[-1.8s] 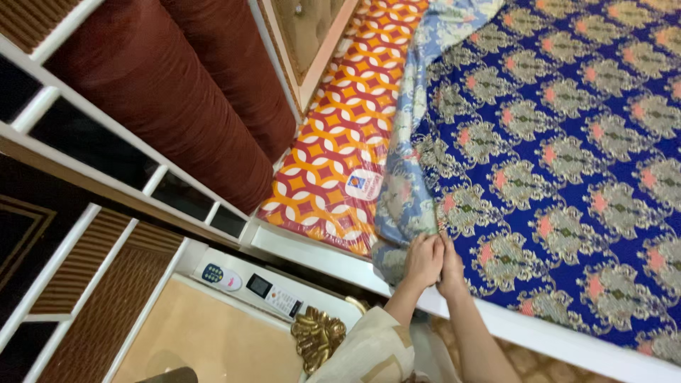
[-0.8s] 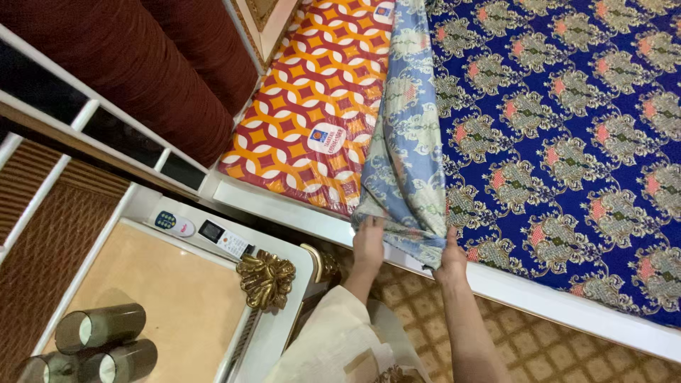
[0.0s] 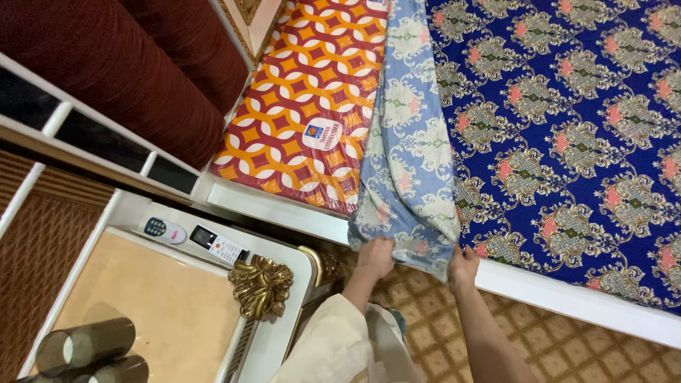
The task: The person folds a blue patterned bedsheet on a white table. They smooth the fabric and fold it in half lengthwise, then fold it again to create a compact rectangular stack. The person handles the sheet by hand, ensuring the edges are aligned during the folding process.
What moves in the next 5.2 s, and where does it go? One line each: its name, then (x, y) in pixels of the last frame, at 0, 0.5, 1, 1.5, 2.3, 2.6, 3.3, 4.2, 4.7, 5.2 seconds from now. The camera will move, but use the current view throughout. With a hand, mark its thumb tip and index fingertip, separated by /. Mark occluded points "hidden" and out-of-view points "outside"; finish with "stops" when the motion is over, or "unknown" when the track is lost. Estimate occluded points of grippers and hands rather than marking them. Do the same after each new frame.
blue patterned bedsheet: (524, 133) (502, 143) (486, 145) (474, 160) (491, 156) (512, 154) (503, 166) (527, 151) (527, 118) (511, 105)
left hand: (387, 257)/(391, 247) (393, 249)/(394, 233) (358, 234)/(347, 218) (368, 231)/(361, 220) (387, 233)/(401, 228) (362, 227)/(369, 223) (324, 257)/(320, 252) (418, 254)/(416, 242) (433, 204)/(428, 188) (436, 145)/(418, 136)
right hand: (456, 243)/(454, 242) (431, 248)/(433, 248) (398, 250)/(421, 243) (399, 246)/(406, 252) (458, 247)/(448, 235) (479, 270)/(472, 261) (442, 287)/(450, 293) (439, 254)/(450, 248) (441, 205)/(452, 195) (428, 164)/(431, 152)

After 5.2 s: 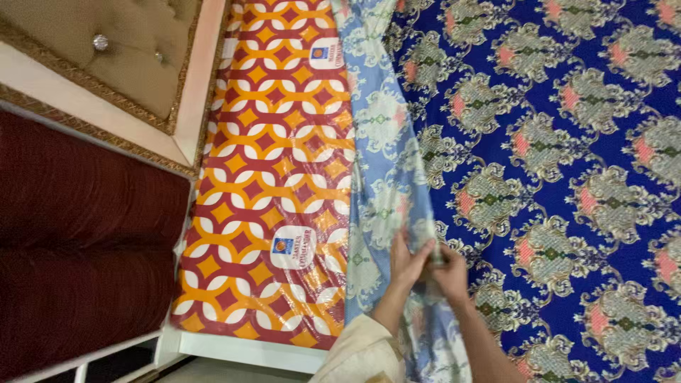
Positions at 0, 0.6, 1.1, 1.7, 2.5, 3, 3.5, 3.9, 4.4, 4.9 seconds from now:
blue patterned bedsheet: (516, 181) (525, 147) (491, 125) (496, 127) (503, 135) (513, 168) (522, 204) (531, 222) (541, 233) (608, 194)
left hand: (434, 244)/(408, 229) (408, 217)/(401, 206) (411, 214)/(404, 200) (410, 217)/(408, 208) (465, 229)/(456, 215) (452, 270)/(444, 252) (457, 321)/(450, 301) (459, 351)/(454, 324) (475, 381)/(476, 360) (477, 339)/(471, 317)
right hand: (429, 266)/(429, 247) (419, 247)/(420, 242) (405, 166)/(396, 169) (407, 159)/(396, 167) (468, 128)/(469, 132) (453, 242)/(477, 214) (484, 260)/(491, 266) (451, 317)/(453, 318) (483, 355)/(488, 355) (481, 337)/(487, 305)

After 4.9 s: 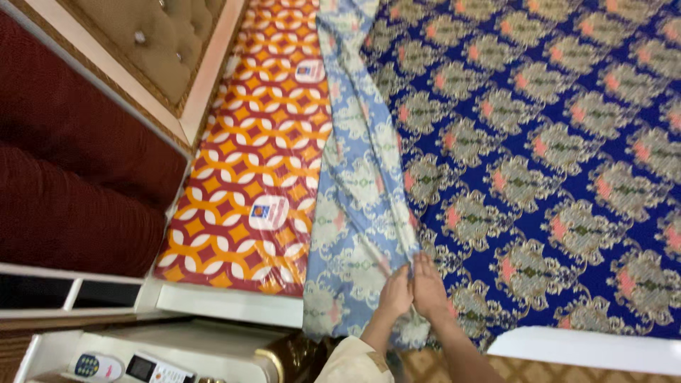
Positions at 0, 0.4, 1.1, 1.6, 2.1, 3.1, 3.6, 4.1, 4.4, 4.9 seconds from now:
blue patterned bedsheet: (495, 160) (487, 101) (471, 57) (438, 82) (432, 78) (446, 106) (445, 122) (441, 155) (443, 165) (452, 183)
left hand: (410, 279)/(407, 264) (391, 219)/(390, 197) (393, 149)/(390, 134) (388, 113)/(386, 107) (351, 105)/(339, 94) (375, 119)/(373, 116) (386, 182)/(385, 163) (371, 225)/(375, 201) (368, 245)/(374, 221) (377, 285)/(379, 261)
right hand: (415, 280)/(420, 255) (402, 218)/(399, 192) (402, 151)/(397, 130) (383, 134)/(386, 130) (357, 132)/(361, 128) (411, 149)/(415, 148) (407, 157)/(412, 141) (376, 220)/(378, 192) (373, 241)/(375, 211) (393, 277)/(428, 262)

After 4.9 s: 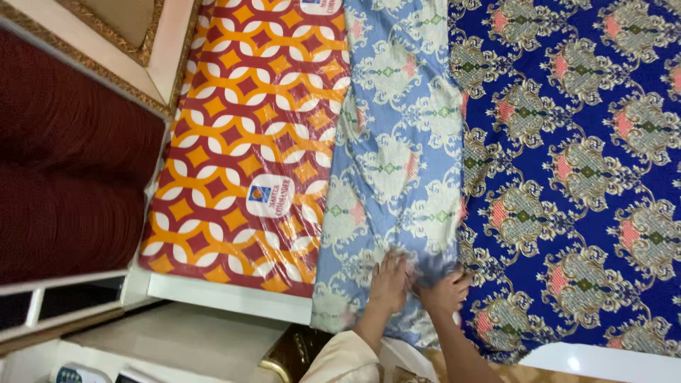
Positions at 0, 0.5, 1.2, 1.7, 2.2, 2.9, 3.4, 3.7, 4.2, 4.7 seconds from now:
blue patterned bedsheet: (505, 170) (522, 168) (497, 177) (514, 190) (519, 198) (522, 212) (511, 212) (515, 214) (517, 203) (534, 187)
left hand: (398, 288)/(401, 258) (395, 342)/(363, 276) (351, 328)/(338, 311) (325, 321)/(324, 324) (350, 311)/(337, 299) (327, 305)/(320, 298) (306, 317)/(298, 318) (311, 331)/(297, 320) (381, 351)/(385, 322) (391, 331)/(392, 324)
right hand: (417, 277)/(460, 264) (392, 291)/(386, 292) (328, 313)/(327, 306) (349, 348)/(358, 342) (393, 352)/(393, 341) (393, 361)/(390, 359) (388, 376)/(397, 372) (377, 379)/(384, 373) (375, 370)/(387, 360) (387, 337)/(393, 323)

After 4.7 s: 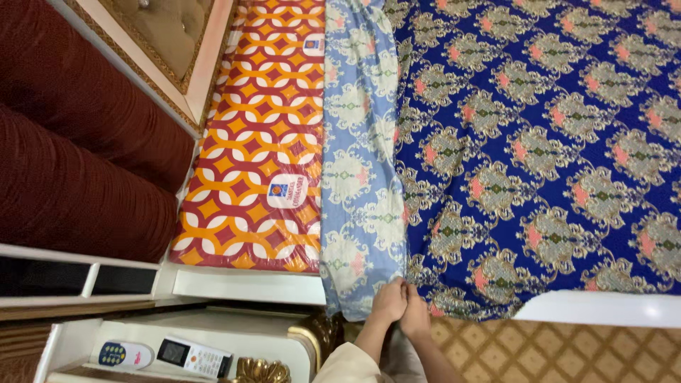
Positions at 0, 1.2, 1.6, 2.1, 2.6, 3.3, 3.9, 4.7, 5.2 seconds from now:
blue patterned bedsheet: (498, 149) (438, 106) (445, 106) (484, 48) (590, 59) (664, 106) (624, 138) (505, 210) (493, 209)
left hand: (404, 287)/(404, 284) (388, 165)/(381, 152) (397, 180)/(389, 165) (400, 162)/(397, 138) (450, 220)/(453, 172) (593, 278)/(597, 231) (587, 306)/(586, 271) (515, 310)/(518, 300) (521, 310)/(518, 306)
right hand: (401, 295)/(405, 285) (389, 165)/(388, 156) (403, 156)/(415, 131) (408, 168)/(402, 129) (456, 231)/(464, 178) (599, 298)/(614, 244) (614, 315)/(613, 272) (521, 319)/(521, 312) (521, 303)/(511, 302)

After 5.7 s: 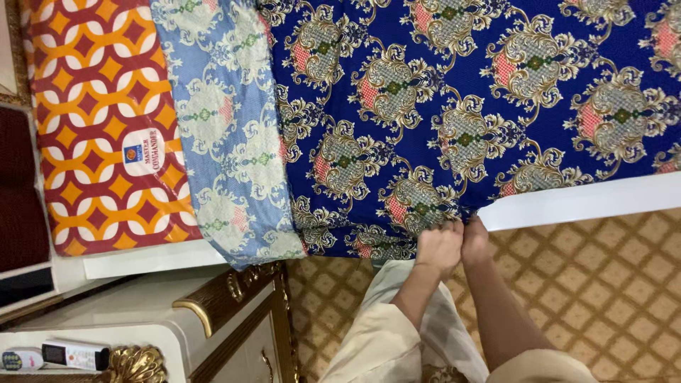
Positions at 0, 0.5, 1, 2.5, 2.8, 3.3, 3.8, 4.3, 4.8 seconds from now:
blue patterned bedsheet: (410, 106) (421, 104) (438, 96) (458, 88) (479, 82) (488, 78) (522, 71) (528, 75) (535, 60)
left hand: (455, 237)/(455, 229) (447, 259)/(452, 250) (488, 242)/(489, 248) (492, 212)/(507, 225) (547, 233)/(548, 235) (557, 219)/(565, 244) (555, 225)/(563, 256) (577, 225)/(590, 232) (639, 225)/(623, 244)
right hand: (469, 212)/(460, 209) (500, 236)/(492, 238) (493, 235)/(491, 241) (614, 222)/(596, 213) (622, 238)/(599, 235) (600, 222)/(581, 238) (634, 194)/(618, 192) outside/(662, 208) outside

